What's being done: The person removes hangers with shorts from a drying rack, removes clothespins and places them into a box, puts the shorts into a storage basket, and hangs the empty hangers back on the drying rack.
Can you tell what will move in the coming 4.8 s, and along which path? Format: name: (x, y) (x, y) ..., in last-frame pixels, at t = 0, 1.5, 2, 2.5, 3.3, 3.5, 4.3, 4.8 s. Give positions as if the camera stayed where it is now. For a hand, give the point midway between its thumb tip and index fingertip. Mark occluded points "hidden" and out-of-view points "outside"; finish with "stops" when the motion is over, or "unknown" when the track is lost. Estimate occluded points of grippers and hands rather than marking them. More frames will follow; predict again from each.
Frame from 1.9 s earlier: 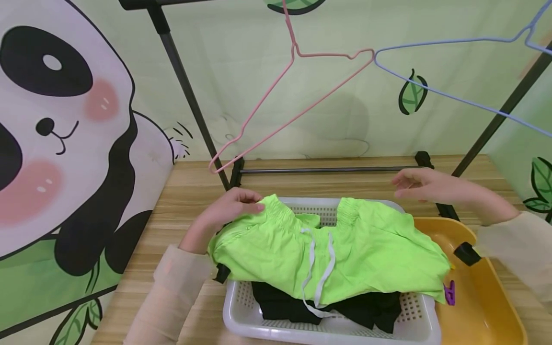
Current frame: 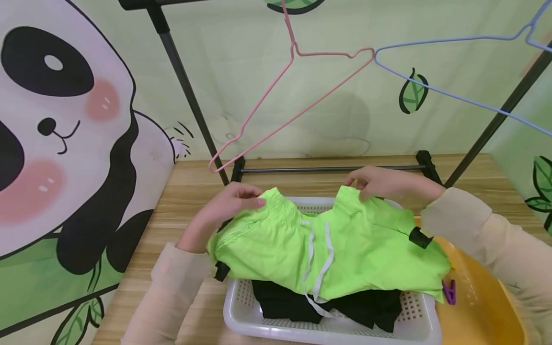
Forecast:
neon green shorts: (328, 246) (329, 185) (333, 191) (332, 236) (325, 261) stops
left hand: (263, 199) (271, 145) (286, 158) (287, 192) (269, 206) (266, 207) (259, 209) (259, 211)
right hand: (343, 193) (376, 117) (373, 127) (355, 178) (361, 208) (362, 210) (368, 210) (371, 210)

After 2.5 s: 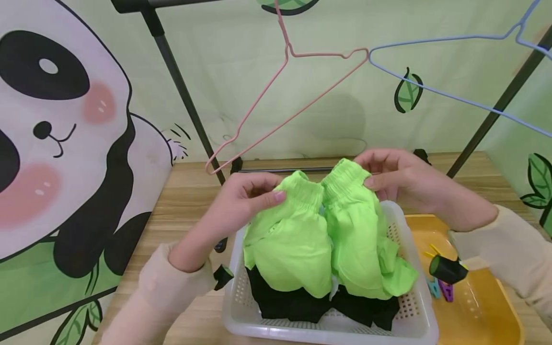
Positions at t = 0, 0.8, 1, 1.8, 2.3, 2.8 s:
neon green shorts: (328, 235) (322, 260) stops
left hand: (283, 192) (266, 207) (263, 208) (257, 209) (256, 211) (253, 203)
right hand: (350, 177) (357, 207) (359, 209) (365, 209) stops

